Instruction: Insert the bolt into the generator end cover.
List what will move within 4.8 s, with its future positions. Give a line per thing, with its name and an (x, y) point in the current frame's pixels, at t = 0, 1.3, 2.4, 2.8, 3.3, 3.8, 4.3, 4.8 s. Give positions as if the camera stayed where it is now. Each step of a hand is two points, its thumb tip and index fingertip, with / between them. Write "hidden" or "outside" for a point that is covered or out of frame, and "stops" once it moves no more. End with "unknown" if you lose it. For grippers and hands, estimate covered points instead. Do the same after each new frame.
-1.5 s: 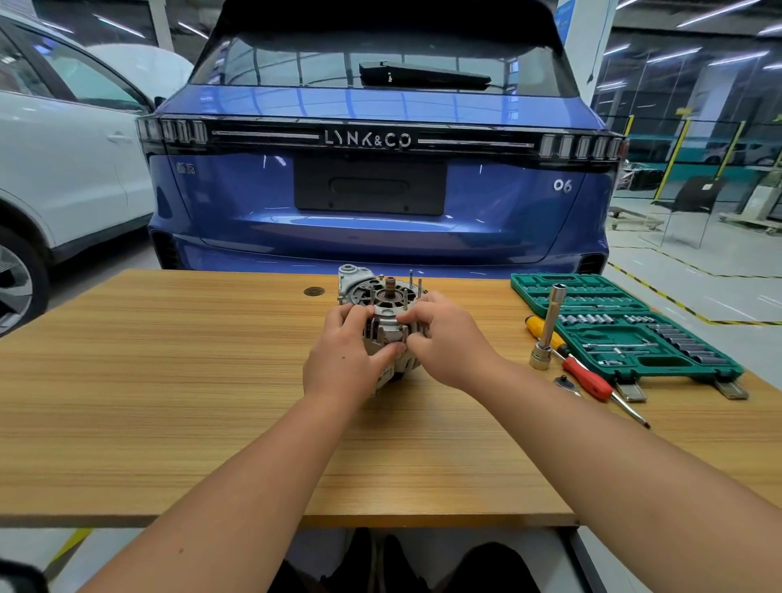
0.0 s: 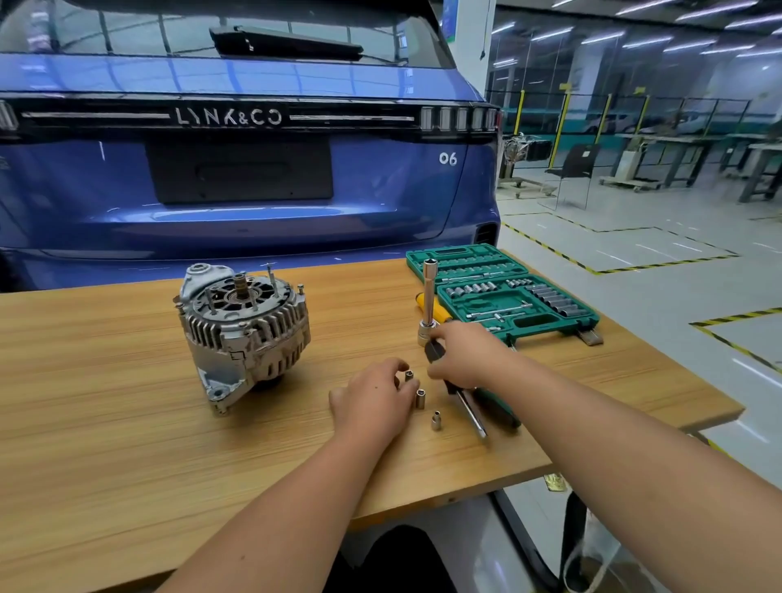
black-handled socket driver: (453, 385) (408, 339) (386, 350) (346, 359) stops
ratchet wrench with green-grey handle: (492, 403) hidden (471, 373) (408, 322) (399, 319) (399, 320) (399, 324) (410, 327)
left hand: (413, 371)/(406, 362) (410, 385)/(405, 392) (392, 391)/(387, 398) (355, 403)/(351, 409) stops
right hand: (429, 370)/(427, 335) (399, 331)/(402, 299) (441, 361)/(440, 329) (371, 314)/(336, 275) (365, 319)/(322, 294) (367, 319)/(325, 296) (368, 324)/(327, 308) (346, 303)/(332, 299)

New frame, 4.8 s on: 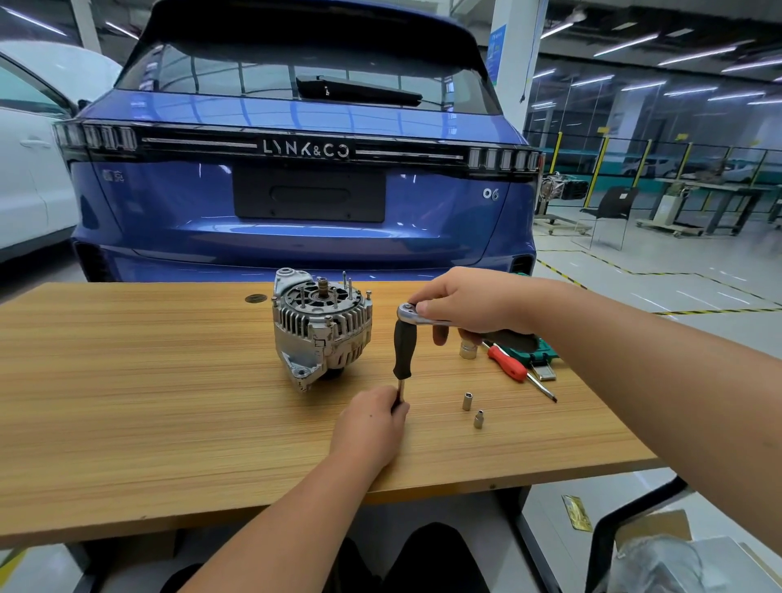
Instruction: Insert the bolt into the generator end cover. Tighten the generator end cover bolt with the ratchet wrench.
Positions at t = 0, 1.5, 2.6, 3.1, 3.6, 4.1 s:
black-handled socket driver: (403, 358) (401, 362) (346, 237) (337, 240) (354, 239) (364, 253)
ratchet wrench with green-grey handle: (469, 328) (459, 304) (398, 169) (402, 179) (394, 188) (304, 179)
small steel socket: hidden hidden (336, 307) (338, 305) (358, 293) (362, 294)
left hand: (405, 393)/(401, 399) (404, 393)/(399, 403) (326, 406)/(313, 381) (334, 353)/(320, 335) (356, 315)/(347, 304) (375, 305)/(347, 308)
right hand: (417, 305)/(402, 302) (390, 304)/(390, 311) (343, 169)/(342, 181) (327, 165)/(314, 166) (347, 157)/(333, 156) (319, 178)/(334, 185)

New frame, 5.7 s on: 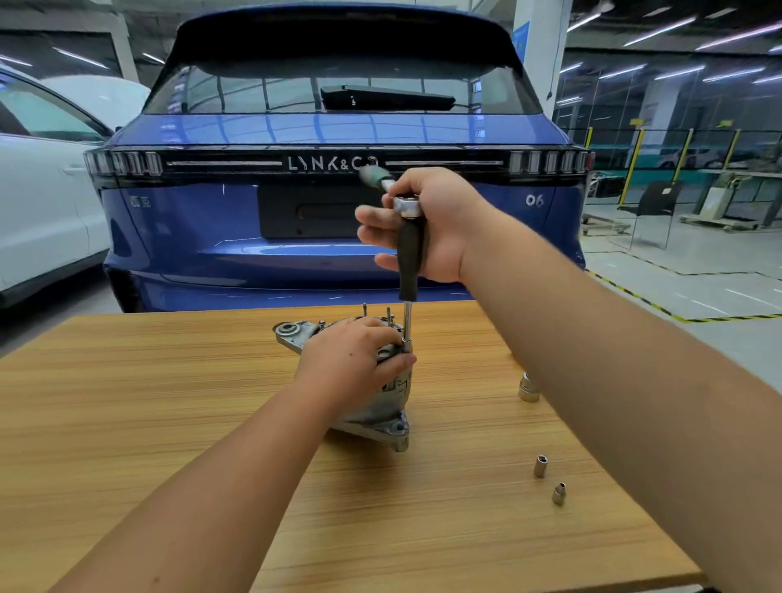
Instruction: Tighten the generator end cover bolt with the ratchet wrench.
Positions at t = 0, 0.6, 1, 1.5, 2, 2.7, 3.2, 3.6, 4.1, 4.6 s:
black-handled socket driver: (408, 271) (408, 275) (413, 286) (403, 270) (415, 289) (415, 269) (413, 274) (416, 283) (415, 272) (412, 272)
ratchet wrench with green-grey handle: (387, 186) (439, 209) (344, 206) (403, 191) (432, 216) (419, 198) (474, 202) (344, 206) (454, 197) (393, 224)
right hand: (387, 192)/(378, 199) (400, 208)/(387, 189) (390, 195)/(396, 202) (402, 197)/(379, 209) (407, 213)/(402, 187) (436, 181)/(407, 184) (407, 204)/(403, 192) (397, 203)/(411, 182) (420, 200)/(415, 202) (415, 212)/(385, 205)

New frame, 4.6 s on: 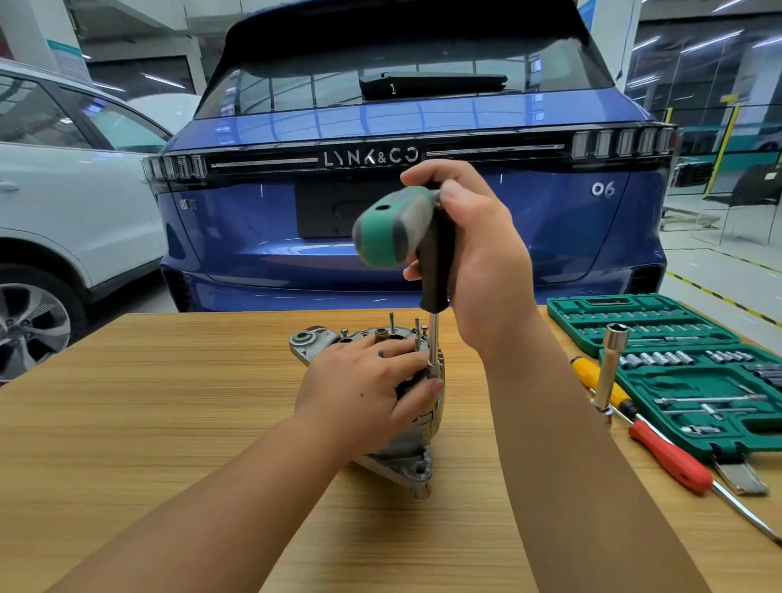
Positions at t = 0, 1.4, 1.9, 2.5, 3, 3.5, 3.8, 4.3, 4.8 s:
ratchet wrench with green-grey handle: (409, 214) (403, 200) (442, 181) (395, 207) (414, 177) (471, 203) (395, 213) (442, 186) (394, 204)
right hand: (439, 198)/(399, 189) (439, 191)/(415, 176) (462, 166)/(429, 190) (440, 212)/(403, 187) (444, 171)/(438, 179) (418, 205)/(409, 170) (429, 197)/(395, 185) (462, 172)/(421, 193) (426, 222)/(406, 187)

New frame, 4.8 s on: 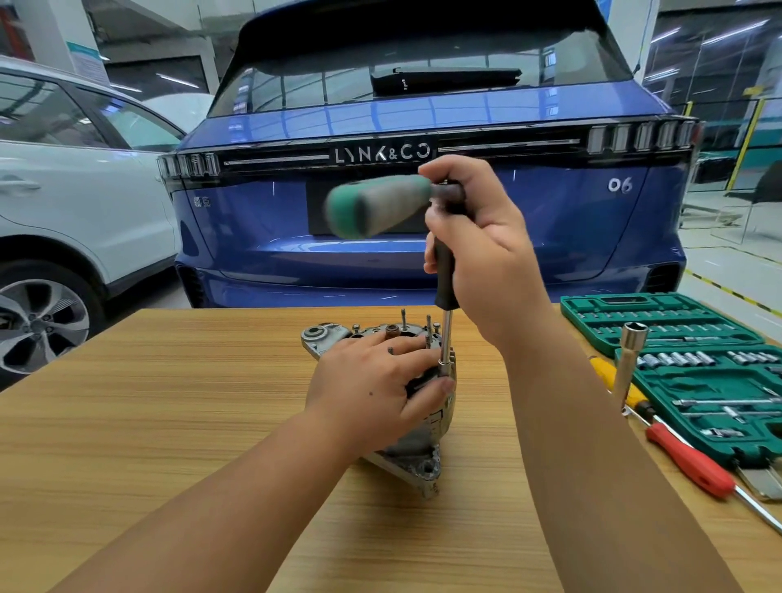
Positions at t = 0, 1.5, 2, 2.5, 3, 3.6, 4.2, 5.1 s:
black-handled socket driver: (446, 275) (441, 273) (450, 274) (443, 288) (464, 297) (470, 276) (453, 283) (446, 277)
ratchet wrench with green-grey handle: (406, 198) (410, 210) (448, 180) (436, 205) (393, 173) (612, 202) (367, 200) (544, 197)
right hand: (439, 217)/(418, 180) (443, 185)/(408, 183) (462, 166)/(429, 193) (431, 213)/(423, 188) (441, 178)/(464, 160) (463, 180)/(477, 171) (431, 183)/(436, 164) (439, 215)/(422, 187)

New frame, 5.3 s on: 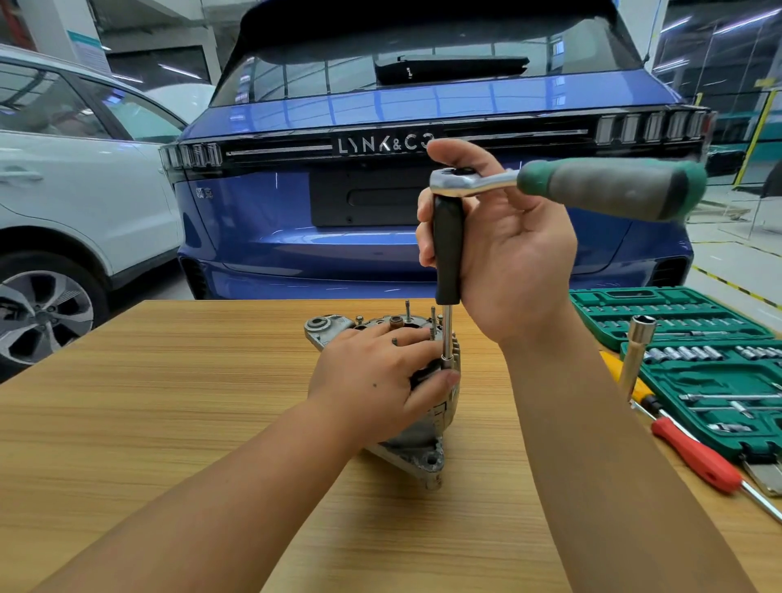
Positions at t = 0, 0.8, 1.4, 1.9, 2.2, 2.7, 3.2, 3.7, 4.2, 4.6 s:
black-handled socket driver: (448, 267) (444, 266) (437, 268) (440, 272) (463, 265) (443, 266) (447, 266) (453, 290) (434, 280) (414, 289)
ratchet wrench with green-grey handle: (544, 181) (481, 195) (540, 164) (565, 169) (522, 165) (520, 161) (523, 185) (426, 159) (551, 182) (416, 214)
left hand: (453, 360)/(445, 351) (466, 388)/(443, 358) (463, 388)/(445, 349) (468, 386)/(447, 351) (471, 390)/(449, 336) (471, 387)/(447, 337) (466, 387)/(444, 342) (465, 381)/(447, 318) (462, 354)/(431, 348) (455, 368)/(433, 357)
right hand: (489, 174)/(419, 166) (457, 183)/(447, 167) (445, 150)/(417, 167) (450, 158)/(439, 173) (473, 158)/(462, 187) (460, 173)/(450, 175) (444, 189)/(428, 160) (417, 177)/(441, 176) (424, 205)/(439, 169) (421, 182)/(378, 173)

